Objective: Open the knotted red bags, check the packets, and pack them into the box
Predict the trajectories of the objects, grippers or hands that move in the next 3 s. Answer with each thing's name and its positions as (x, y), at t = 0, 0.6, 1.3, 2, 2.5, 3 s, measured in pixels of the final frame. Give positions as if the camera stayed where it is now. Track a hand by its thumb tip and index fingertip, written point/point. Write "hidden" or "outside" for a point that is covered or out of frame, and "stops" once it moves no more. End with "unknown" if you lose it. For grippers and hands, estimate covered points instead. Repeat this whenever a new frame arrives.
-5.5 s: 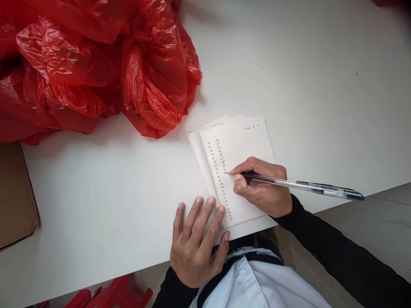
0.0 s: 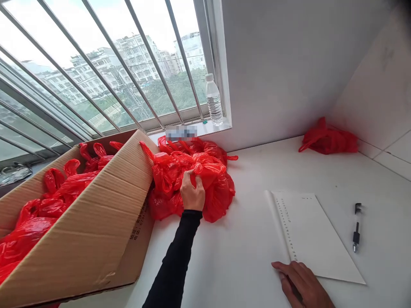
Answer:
red plastic bag of packets: (205, 169) (256, 290) (251, 299) (246, 298) (243, 293) outside
left hand: (200, 173)/(195, 172) (227, 279)/(236, 274) (219, 289)/(217, 279) (227, 301)/(217, 284) unknown

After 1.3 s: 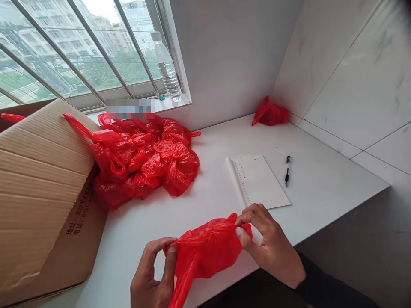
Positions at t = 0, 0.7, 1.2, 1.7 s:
red plastic bag of packets: (211, 248) (206, 249) (202, 245) (191, 267)
right hand: (240, 230)/(237, 233) (229, 232)/(226, 220) (247, 214)/(245, 216) (228, 254)/(222, 263)

